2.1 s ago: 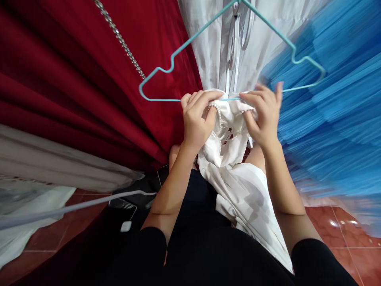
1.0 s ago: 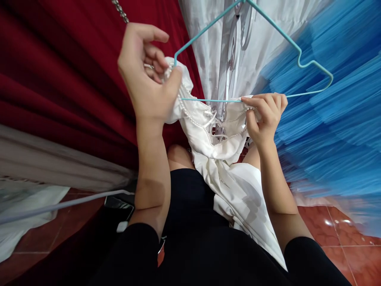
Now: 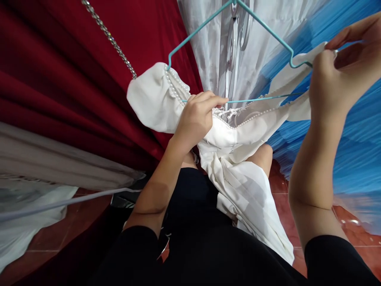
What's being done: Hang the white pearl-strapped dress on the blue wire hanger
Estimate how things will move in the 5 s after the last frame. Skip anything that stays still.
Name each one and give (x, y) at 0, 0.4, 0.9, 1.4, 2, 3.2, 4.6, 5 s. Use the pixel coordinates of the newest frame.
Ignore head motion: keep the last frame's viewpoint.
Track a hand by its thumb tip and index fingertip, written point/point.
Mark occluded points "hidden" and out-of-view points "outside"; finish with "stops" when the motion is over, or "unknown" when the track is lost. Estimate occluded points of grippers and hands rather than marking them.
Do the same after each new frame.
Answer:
white pearl-strapped dress: (229, 157) (227, 161) (223, 163) (222, 158) (231, 165) (233, 171) (226, 166) (226, 162)
blue wire hanger: (235, 102) (234, 103) (226, 101) (223, 102) (230, 99) (229, 101) (231, 100) (233, 101)
left hand: (211, 106)/(231, 105) (212, 106)/(229, 106) (200, 99)/(216, 91) (129, 81)/(130, 84) (213, 109)/(222, 99) (213, 108)/(222, 100) (212, 103)/(220, 100) (206, 105)/(223, 104)
right hand: (328, 56)/(329, 52) (306, 60)/(300, 61) (233, 103)/(230, 103) (234, 101)/(229, 100) (260, 95)/(263, 66) (244, 109)/(241, 102) (249, 102)/(247, 103) (310, 102)/(315, 88)

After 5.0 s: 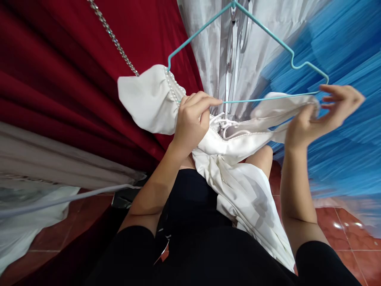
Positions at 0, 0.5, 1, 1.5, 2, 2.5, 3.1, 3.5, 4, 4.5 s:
white pearl-strapped dress: (226, 163) (230, 157) (230, 159) (224, 163) (224, 158) (227, 166) (232, 164) (232, 164) (228, 172) (218, 167)
blue wire hanger: (232, 102) (232, 102) (231, 100) (226, 102) (229, 100) (216, 98) (227, 100) (233, 99) (225, 103) (232, 103)
left hand: (206, 107)/(223, 105) (207, 108)/(224, 107) (208, 103)/(222, 104) (212, 105)/(221, 101) (145, 68)/(146, 60) (192, 113)/(191, 112) (199, 106)/(207, 102) (196, 105)/(206, 101) (187, 112)/(195, 106) (121, 59)/(115, 50)
right hand: (310, 103)/(315, 89) (346, 60)/(346, 52) (332, 61)/(336, 55) (233, 102)/(232, 102) (238, 99)/(237, 104) (230, 102)/(229, 102) (307, 66)/(298, 53) (322, 100)/(324, 95) (245, 108)/(239, 101) (248, 107)/(243, 103)

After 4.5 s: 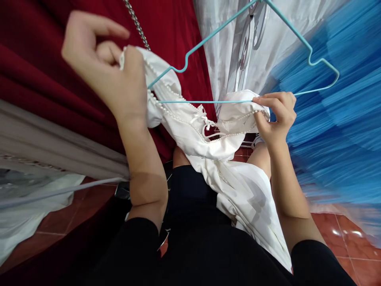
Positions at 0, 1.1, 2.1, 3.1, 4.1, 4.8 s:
white pearl-strapped dress: (223, 165) (234, 157) (225, 161) (233, 168) (236, 170) (224, 165)
blue wire hanger: (241, 102) (246, 102) (236, 98) (230, 96) (250, 96) (248, 99)
left hand: (136, 51)/(131, 42) (220, 105)/(238, 107) (166, 58)/(160, 35) (217, 105)/(224, 101) (220, 107)/(230, 96) (138, 91)/(132, 81)
right hand: (257, 107)/(252, 102) (371, 42)/(374, 16) (247, 105)/(237, 100) (243, 109)/(234, 100) (265, 113)/(265, 99) (269, 103)/(262, 98)

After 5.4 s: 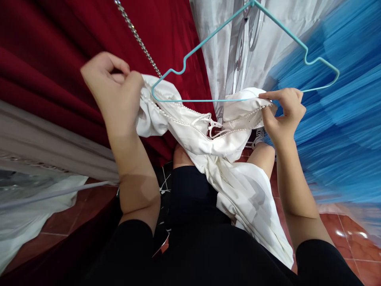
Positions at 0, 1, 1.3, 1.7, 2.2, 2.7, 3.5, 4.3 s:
white pearl-strapped dress: (223, 165) (230, 157) (231, 160) (225, 161) (222, 157) (229, 165) (232, 161) (224, 169)
blue wire hanger: (244, 99) (241, 100) (240, 99) (235, 97) (235, 99) (226, 98) (233, 96) (245, 98)
left hand: (134, 84)/(129, 75) (217, 102)/(228, 106) (216, 103)/(228, 107) (216, 103)/(229, 103) (133, 61)/(140, 51) (214, 112)/(218, 107) (208, 101)/(216, 99) (161, 113)/(157, 107)

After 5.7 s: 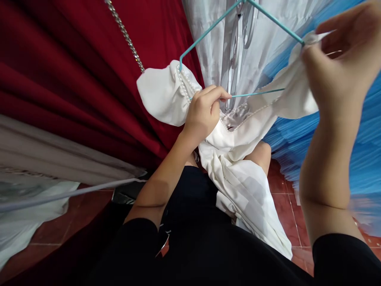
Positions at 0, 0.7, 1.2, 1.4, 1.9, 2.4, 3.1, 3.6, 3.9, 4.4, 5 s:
white pearl-strapped dress: (227, 159) (222, 156) (230, 163) (231, 165) (231, 161) (231, 169) (218, 166) (223, 163) (229, 156) (223, 160) (221, 157)
blue wire hanger: (239, 95) (233, 99) (221, 98) (224, 96) (228, 96) (234, 93) (237, 99) (244, 96) (244, 98) (232, 96) (230, 99)
left hand: (216, 98)/(231, 101) (135, 39)/(136, 36) (195, 117)/(200, 117) (211, 106)/(218, 101) (210, 102)/(217, 100) (215, 106)/(222, 101) (159, 45)/(148, 28) (213, 102)/(229, 103) (214, 105)/(233, 105) (213, 102)/(227, 98) (140, 79)/(139, 80)

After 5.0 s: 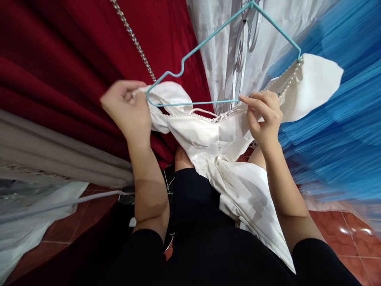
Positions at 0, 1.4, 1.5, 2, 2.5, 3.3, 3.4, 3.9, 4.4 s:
white pearl-strapped dress: (225, 159) (232, 162) (233, 165) (230, 169) (220, 168) (225, 168) (227, 168) (229, 162) (230, 159)
blue wire hanger: (233, 101) (231, 100) (232, 98) (239, 100) (239, 102) (239, 103) (243, 102) (241, 101) (239, 102)
left hand: (147, 84)/(146, 85) (207, 103)/(216, 101) (207, 102)/(216, 100) (205, 116)/(212, 114) (129, 72)/(129, 57) (165, 42)/(177, 13) (179, 49)/(189, 7) (222, 104)/(235, 104) (220, 104)/(232, 104)
right hand: (253, 108)/(239, 99) (329, 87)/(328, 78) (318, 102)/(316, 95) (261, 104)/(254, 98) (264, 106)/(257, 100) (256, 107)/(249, 103) (260, 107)/(252, 102) (320, 97)/(329, 82) (333, 75)/(341, 65)

